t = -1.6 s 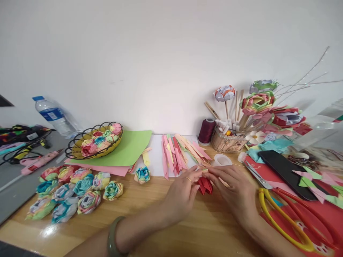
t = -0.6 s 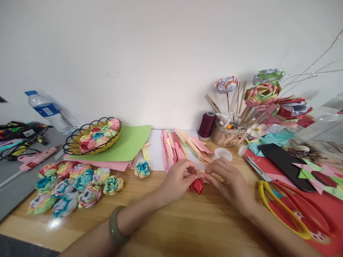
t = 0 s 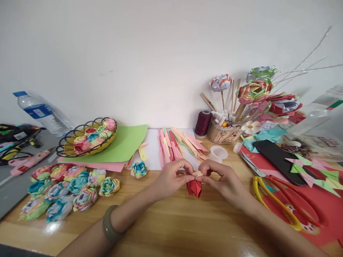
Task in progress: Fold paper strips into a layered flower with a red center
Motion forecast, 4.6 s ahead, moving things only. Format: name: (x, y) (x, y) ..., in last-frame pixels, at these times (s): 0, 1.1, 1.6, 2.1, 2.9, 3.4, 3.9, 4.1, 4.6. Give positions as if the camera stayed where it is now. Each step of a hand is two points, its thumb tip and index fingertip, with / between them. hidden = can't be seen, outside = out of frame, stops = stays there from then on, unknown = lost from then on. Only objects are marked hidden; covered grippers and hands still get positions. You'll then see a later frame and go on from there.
left hand: (196, 177)/(192, 176) (192, 179)/(197, 184) (194, 178)/(195, 181) (197, 180)/(191, 176) (196, 181)/(193, 180) (197, 180)/(192, 177) stops
right hand: (198, 175)/(204, 178) (200, 181)/(199, 181) (201, 180)/(203, 184) (195, 178)/(201, 179) (197, 181)/(199, 180) (195, 179)/(197, 181) (193, 179)/(196, 180) stops

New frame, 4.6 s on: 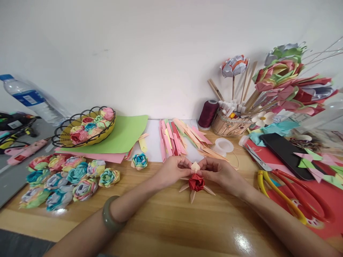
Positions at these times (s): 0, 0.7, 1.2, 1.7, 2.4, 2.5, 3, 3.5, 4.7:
red and peach paper flower: (196, 181) (197, 180) (198, 177) (200, 165) (197, 157) (197, 158) (194, 157) (191, 158) (201, 173)
left hand: (197, 173)/(193, 171) (197, 173)/(195, 169) (194, 170)/(194, 165) (206, 177)/(205, 149) (196, 169)/(203, 153) (199, 169)/(203, 155) (197, 158)/(192, 160) (193, 153)/(189, 155) (202, 161)/(200, 163)
right hand: (197, 172)/(196, 172) (195, 172)/(199, 173) (207, 171)/(202, 172) (215, 165)/(211, 163) (202, 162)/(205, 163) (203, 161)/(206, 163) (199, 162)/(202, 172) (199, 163)/(201, 170) (206, 163)/(201, 159)

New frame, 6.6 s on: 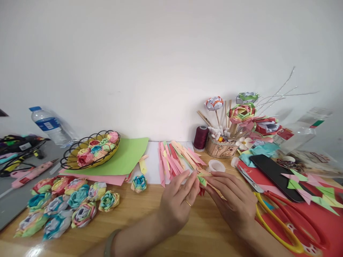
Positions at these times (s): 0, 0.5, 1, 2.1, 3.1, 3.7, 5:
red and peach paper flower: (202, 184) (201, 178) (197, 184) (198, 195) (197, 191) stops
left hand: (194, 193)/(201, 182) (191, 194)/(202, 181) (190, 185)/(196, 184) (195, 193)/(195, 193) (193, 195)/(195, 200) (193, 196)/(195, 202) (192, 197)/(195, 205)
right hand: (207, 184)/(205, 180) (207, 181)/(206, 178) (202, 184)/(201, 181) (198, 194)/(201, 187) (201, 197)/(199, 197) stops

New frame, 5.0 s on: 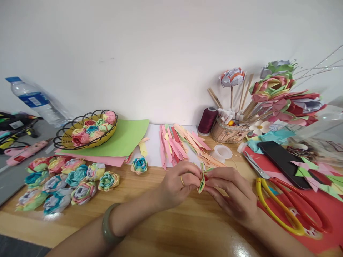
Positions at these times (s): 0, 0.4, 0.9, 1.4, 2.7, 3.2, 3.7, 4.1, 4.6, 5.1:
red and peach paper flower: (202, 179) (203, 180) (200, 186) (198, 190) (195, 191) (193, 190) (192, 191) (198, 177) (194, 169) (193, 168)
left hand: (199, 183)/(202, 191) (198, 182)/(201, 190) (203, 184)/(197, 177) (200, 180)/(195, 176) (195, 182)/(192, 178) (194, 181)/(192, 178) (195, 178)/(192, 179) (206, 182)/(208, 172) (202, 177)/(200, 164) (205, 177)/(198, 164)
right hand: (207, 185)/(206, 184) (209, 183)/(207, 185) (204, 180)/(206, 184) (199, 181)/(200, 183) (194, 184)/(197, 187) (194, 181)/(193, 187) (195, 180)/(194, 189) (207, 175)/(199, 172) (200, 171)/(204, 180) (202, 170)/(208, 180)

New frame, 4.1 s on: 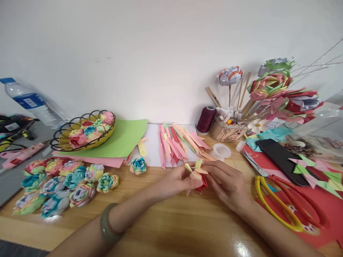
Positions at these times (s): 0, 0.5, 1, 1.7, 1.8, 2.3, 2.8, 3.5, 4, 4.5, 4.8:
red and peach paper flower: (197, 177) (193, 168) (192, 168) (193, 164) (194, 167) (200, 176) (203, 175) (200, 175) (200, 178) (200, 181) (200, 187)
left hand: (205, 181)/(207, 171) (201, 176)/(199, 164) (204, 176)/(197, 164) (199, 174)/(197, 159) (201, 178)/(199, 159) (193, 169)/(195, 162) (195, 176)/(205, 168) (192, 172)/(199, 169) (198, 177)/(195, 175) (200, 180)/(195, 178) (198, 179)/(194, 175)
right hand: (206, 175)/(198, 172) (199, 170)/(203, 180) (201, 170)/(207, 180) (210, 161)/(207, 163) (206, 162)/(199, 156) (204, 170)/(202, 157) (206, 173)/(204, 168) (203, 173)/(205, 170) (202, 175)/(202, 174) (203, 177)/(204, 182) (199, 177)/(207, 182)

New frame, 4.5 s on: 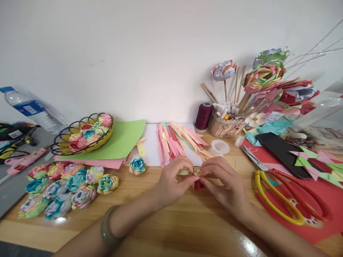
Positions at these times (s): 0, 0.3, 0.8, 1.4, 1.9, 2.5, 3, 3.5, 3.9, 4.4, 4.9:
red and peach paper flower: (197, 178) (197, 184) (194, 185) (193, 186) (193, 185) (201, 178) (197, 162) (191, 159) (192, 160) stops
left hand: (198, 177)/(193, 175) (196, 177)/(192, 173) (196, 179)/(191, 174) (192, 179)/(189, 173) (193, 175)/(189, 175) (201, 193)/(208, 167) (193, 167)/(193, 155) (194, 166)/(194, 161) (189, 159)/(188, 162) (187, 157)/(188, 159) (184, 154)/(183, 159)
right hand: (200, 174)/(201, 179) (197, 174)/(204, 178) (193, 174)/(194, 173) (192, 176)/(195, 175) (196, 175)/(195, 178) (211, 174)/(205, 175) (208, 167)/(208, 167) (194, 167)/(196, 170) (198, 165)/(202, 174) (199, 166)/(203, 175) (206, 163)/(211, 173)

